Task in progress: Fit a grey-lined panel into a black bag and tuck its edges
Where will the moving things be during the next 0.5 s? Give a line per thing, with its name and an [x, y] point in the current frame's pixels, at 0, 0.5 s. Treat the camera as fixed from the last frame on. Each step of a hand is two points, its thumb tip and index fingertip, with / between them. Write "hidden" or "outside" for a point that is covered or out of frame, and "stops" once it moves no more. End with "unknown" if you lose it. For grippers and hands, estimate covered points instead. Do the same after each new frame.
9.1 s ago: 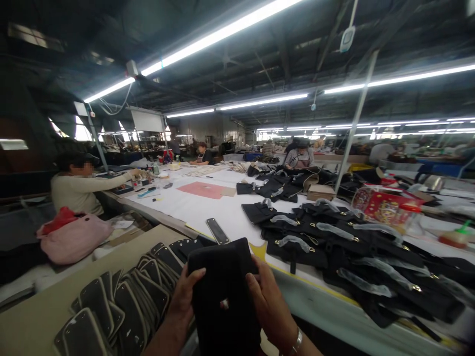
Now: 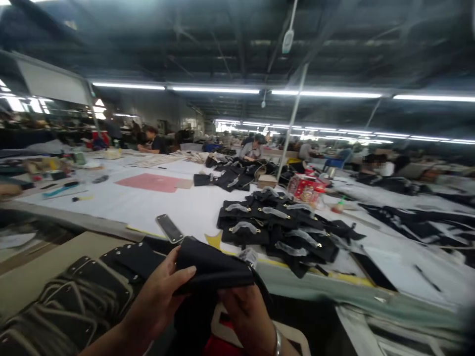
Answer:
grey-lined panel with black lining: [213, 267] [274, 311]
left hand: [197, 264]/[195, 240] [249, 291]/[246, 262]
right hand: [223, 290]/[213, 280] [310, 321]/[313, 298]

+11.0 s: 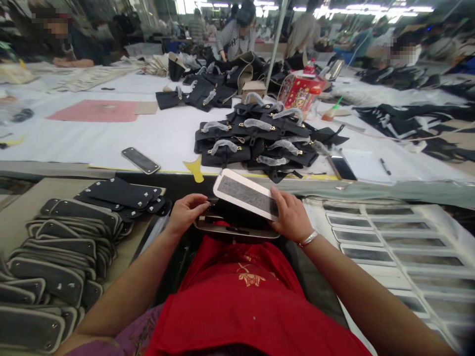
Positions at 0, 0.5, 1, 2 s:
grey-lined panel with black lining: [246, 196] [239, 206] [238, 204] [236, 217]
left hand: [209, 204]/[206, 198] [189, 207]/[194, 205] [193, 206]/[197, 203] [204, 215]/[199, 204]
right hand: [272, 218]/[272, 189] [266, 218]/[260, 191] [264, 213]/[263, 191] [257, 233]/[250, 204]

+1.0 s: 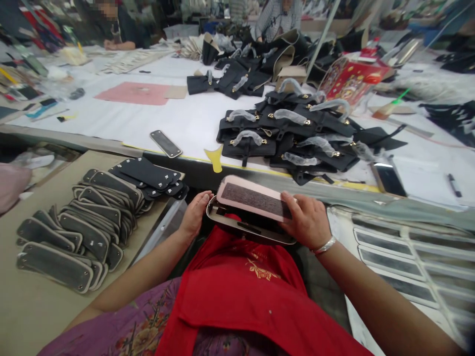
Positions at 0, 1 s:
grey-lined panel with black lining: [254, 201] [249, 214]
left hand: [207, 195]/[212, 193] [217, 206]/[213, 194]
right hand: [281, 216]/[284, 191] [270, 234]/[267, 203]

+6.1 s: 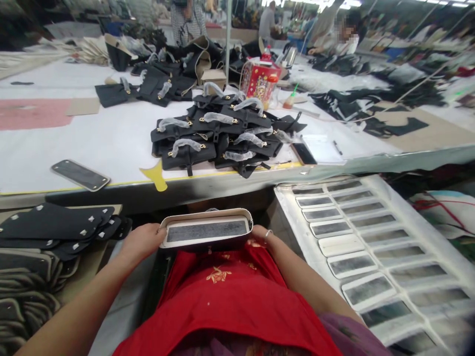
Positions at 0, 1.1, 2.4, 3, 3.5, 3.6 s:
left hand: [165, 227]/[161, 237] [156, 215]/[157, 239] [164, 226]/[161, 236] [161, 223]/[157, 239] [171, 222]/[156, 234] [171, 223]/[156, 235]
right hand: [252, 214]/[253, 229] [240, 223]/[249, 236] [247, 226]/[254, 234] [246, 224]/[253, 234] stops

